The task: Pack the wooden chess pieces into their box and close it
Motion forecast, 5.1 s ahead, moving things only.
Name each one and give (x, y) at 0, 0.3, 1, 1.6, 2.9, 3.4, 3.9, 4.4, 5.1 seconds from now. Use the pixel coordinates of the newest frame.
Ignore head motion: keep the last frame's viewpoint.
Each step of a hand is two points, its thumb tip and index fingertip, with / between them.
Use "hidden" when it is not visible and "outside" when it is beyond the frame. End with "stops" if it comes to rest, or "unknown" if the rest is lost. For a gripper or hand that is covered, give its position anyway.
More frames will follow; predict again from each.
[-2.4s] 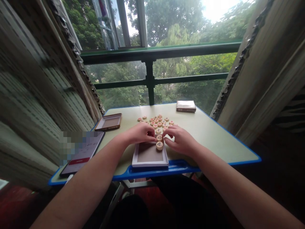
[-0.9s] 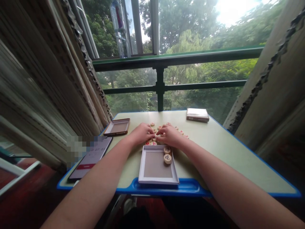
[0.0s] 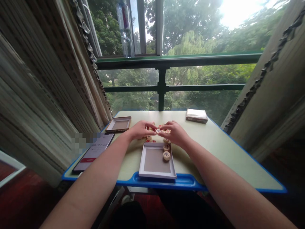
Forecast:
round wooden chess piece with black character: (158, 131) (159, 129) (162, 132) (159, 160) (165, 164) (166, 164) stops
left hand: (156, 134)/(157, 130) (158, 132)/(158, 129) (162, 135)/(162, 131) (160, 165)/(159, 158) (163, 170)/(164, 160) (166, 169)/(163, 166) (165, 167)/(166, 163) (164, 160)/(167, 159) (163, 158)/(165, 158)
right hand: (158, 134)/(159, 130) (160, 132)/(161, 130) (170, 124)/(167, 124) (170, 141)/(169, 143) (169, 146)/(165, 145) (171, 146)/(167, 146) (172, 144)/(168, 144) (173, 141)/(169, 142) (174, 141)/(169, 142)

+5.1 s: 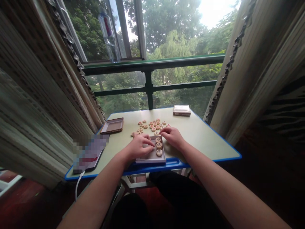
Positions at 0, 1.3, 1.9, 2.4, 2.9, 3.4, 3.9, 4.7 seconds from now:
left hand: (154, 148)/(156, 148) (143, 127)/(145, 126) (145, 128)/(147, 128) (147, 128)/(145, 129) (135, 132)/(138, 128) (137, 131)/(141, 128) (142, 128)/(144, 128) (145, 128)/(145, 126)
right hand: (162, 133)/(159, 135) (153, 124)/(153, 126) (152, 126)/(152, 130) (154, 128)/(150, 128) (153, 128)/(151, 130) (156, 123)/(153, 125) (157, 131)/(154, 132) (157, 129)/(154, 129)

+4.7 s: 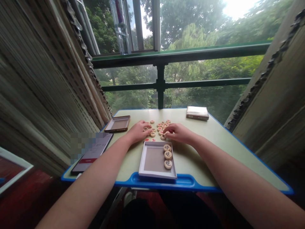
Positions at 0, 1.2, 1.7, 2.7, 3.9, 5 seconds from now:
left hand: (153, 130)/(152, 128) (149, 130)/(149, 129) (149, 128)/(151, 128) (147, 127)/(153, 124) (146, 126)/(152, 125) (147, 131)/(149, 131)
right hand: (167, 134)/(163, 133) (167, 136)/(163, 134) (180, 122)/(175, 121) (177, 125)/(176, 125) (177, 124)/(177, 123) (176, 126)/(176, 127)

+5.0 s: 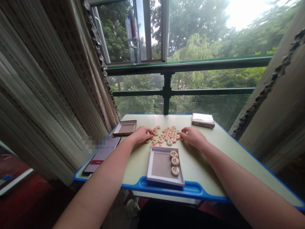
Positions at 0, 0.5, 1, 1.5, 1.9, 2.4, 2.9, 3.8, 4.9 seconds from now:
round wooden chess piece with black character: hidden hidden hidden (156, 137) (163, 134) (166, 136) (168, 140) (176, 170) (176, 171)
left hand: (154, 137)/(155, 136) (155, 138)/(154, 136) (156, 140)/(156, 138) (158, 139)/(156, 136) (164, 138)/(163, 130) (167, 141)/(169, 133) (169, 143)/(170, 137) (172, 171)/(167, 163) (173, 174)/(167, 165)
right hand: (182, 133)/(182, 133) (180, 130)/(179, 130) (180, 129)/(180, 130) (179, 130)/(178, 131) (168, 138)/(166, 133) (168, 138)/(167, 134) (170, 142)/(169, 139) (181, 176)/(180, 170) (181, 177)/(180, 170)

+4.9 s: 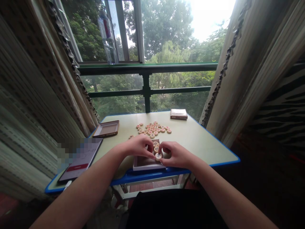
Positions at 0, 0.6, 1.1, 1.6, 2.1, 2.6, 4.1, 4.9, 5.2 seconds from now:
round wooden chess piece: hidden hidden hidden (130, 138) (131, 138) (138, 127) (150, 136) (160, 161) (160, 164)
left hand: (155, 159)/(150, 154) (155, 158)/(151, 153) (154, 156)/(151, 152) (135, 118)/(133, 124) (132, 139)/(132, 135) (138, 130)/(140, 126) (147, 140)/(150, 131) (159, 166)/(160, 160) (160, 168)/(160, 164)
right hand: (162, 160)/(161, 155) (162, 158)/(161, 155) (162, 157)/(161, 154) (160, 147)/(160, 147) (143, 126)/(141, 126) (141, 128)/(140, 124) (154, 136)/(155, 132) (163, 162)/(162, 158) (163, 163)/(162, 161)

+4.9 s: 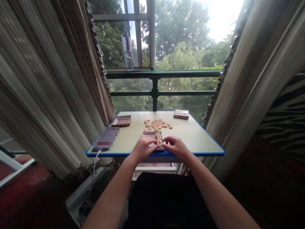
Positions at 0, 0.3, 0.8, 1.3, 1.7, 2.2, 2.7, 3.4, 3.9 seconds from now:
right hand: (162, 144)/(162, 143) (162, 146)/(161, 145) (163, 145)/(162, 146) (164, 146)/(162, 147) (164, 147)/(161, 147) (163, 146)/(161, 146) (163, 146)/(161, 147) stops

